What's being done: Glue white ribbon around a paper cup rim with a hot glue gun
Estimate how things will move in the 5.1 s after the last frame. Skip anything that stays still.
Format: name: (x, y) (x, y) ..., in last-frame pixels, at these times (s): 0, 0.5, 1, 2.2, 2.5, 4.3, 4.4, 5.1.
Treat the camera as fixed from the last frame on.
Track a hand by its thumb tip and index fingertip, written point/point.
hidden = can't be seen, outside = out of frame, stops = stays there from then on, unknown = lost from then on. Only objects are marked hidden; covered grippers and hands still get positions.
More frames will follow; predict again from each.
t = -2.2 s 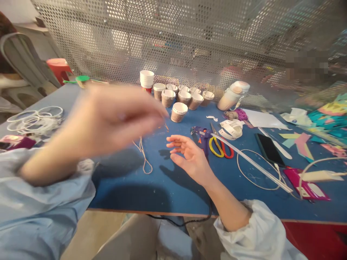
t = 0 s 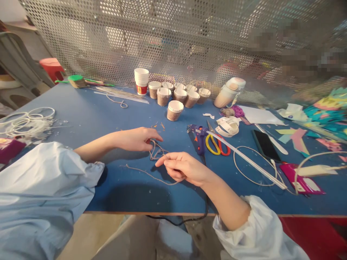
short piece of twine: (163, 181) (161, 181) (160, 181) (169, 143) (158, 127) (197, 196) (197, 196) (193, 194)
long looped piece of twine: (156, 150) (118, 89) (110, 105) stops
left hand: (152, 147)/(163, 145) (110, 88)/(113, 88) (114, 97)/(107, 92) (149, 120)/(147, 125) (120, 87)/(123, 92) unknown
right hand: (163, 162)/(157, 167) (161, 168)/(156, 173) (160, 171)/(156, 175) (171, 151)/(167, 157) (198, 170)/(193, 178) (247, 243)/(245, 242) (247, 250)/(244, 249) (239, 257)/outside

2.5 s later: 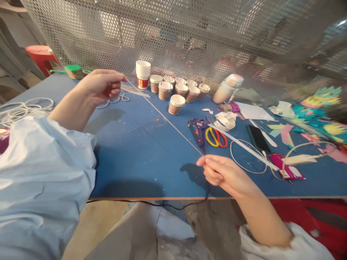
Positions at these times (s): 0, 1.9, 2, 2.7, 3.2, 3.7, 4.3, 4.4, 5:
short piece of twine: (165, 118) (199, 182) (200, 182) (196, 181) (197, 179) (191, 179) stops
right hand: (203, 158)/(198, 165) (242, 221)/(240, 220) (242, 226)/(240, 225) (235, 231)/(234, 235) outside (231, 218)/(233, 214) (251, 217)/(244, 226) (241, 221)/(242, 223) (236, 227)/(233, 220)

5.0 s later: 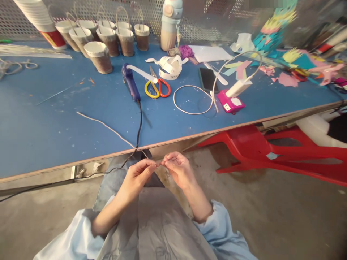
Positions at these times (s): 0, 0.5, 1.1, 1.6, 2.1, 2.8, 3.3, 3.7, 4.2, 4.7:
short piece of twine: (118, 134) (118, 134) (116, 132) (116, 133) (117, 132) (118, 134) (118, 135) (119, 135) (119, 135) (124, 139)
left hand: (155, 164)/(157, 168) (156, 162)/(157, 166) (154, 159)/(159, 160) (153, 162)/(154, 168) (154, 164)/(151, 172) (157, 162)/(152, 170) (156, 163)/(153, 171) (157, 163)/(156, 169) (157, 165)/(157, 170) (163, 181)/(167, 183)
right hand: (166, 162)/(169, 158) (162, 161)/(165, 163) (156, 164)/(154, 156) (155, 158)/(154, 163) (156, 165)/(154, 168) (157, 166)/(157, 169) (172, 154)/(175, 162) (187, 145)/(170, 150) (168, 158)/(167, 161) (156, 164)/(148, 153)

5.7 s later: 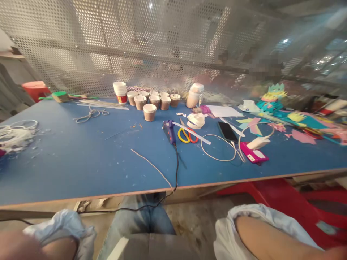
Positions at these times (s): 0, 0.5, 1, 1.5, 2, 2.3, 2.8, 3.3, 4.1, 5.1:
purple hot glue gun: (170, 131) (170, 131) (170, 131) (174, 127) (172, 121) (172, 121) (164, 123) stops
short piece of twine: (157, 170) (157, 170) (157, 170) (157, 170) (157, 170) (157, 170) (157, 170) (162, 170) (163, 159) (163, 164)
thin metal wire: (115, 135) (115, 135) hidden hidden hidden hidden hidden hidden hidden (139, 135)

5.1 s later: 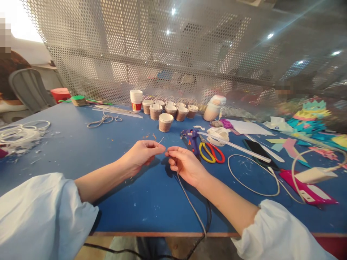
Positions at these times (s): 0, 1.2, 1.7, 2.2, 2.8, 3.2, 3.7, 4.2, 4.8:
purple hot glue gun: (192, 139) (192, 139) (192, 139) (192, 139) (192, 139) (191, 140) (198, 133) (191, 147) (185, 154)
short piece of twine: (188, 198) (188, 194) (185, 195) (184, 197) (185, 196) (175, 195) (174, 196) (171, 191) (169, 190)
thin metal wire: (156, 149) (151, 170) (149, 177) (147, 174) (145, 171) (145, 170) (147, 171) (145, 168) (145, 166)
left hand: (169, 149)/(164, 150) (164, 154)/(166, 154) (168, 154)/(167, 156) (164, 155)/(162, 156) (161, 152)/(159, 155) (160, 151)/(156, 153) (162, 156)/(163, 155) (160, 152)/(156, 151) (159, 151)/(154, 150)
right hand: (168, 153)/(169, 150) (171, 145)/(171, 148) (169, 146)/(170, 149) (164, 152)/(167, 154) (164, 157)/(165, 159) (195, 144)/(203, 149) (192, 141)/(191, 141) (183, 152)/(185, 162) (179, 159)/(187, 167)

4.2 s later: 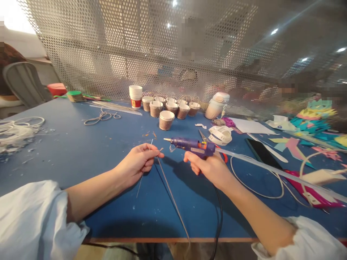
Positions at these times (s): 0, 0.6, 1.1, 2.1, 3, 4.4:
purple hot glue gun: (194, 147) (188, 155) (187, 155) (189, 154) (189, 153) (189, 149)
right hand: (185, 152)/(187, 163) (181, 160)/(189, 168) (181, 160)/(187, 167) (182, 159)/(186, 168) (182, 158)/(183, 167) (182, 154)/(188, 166)

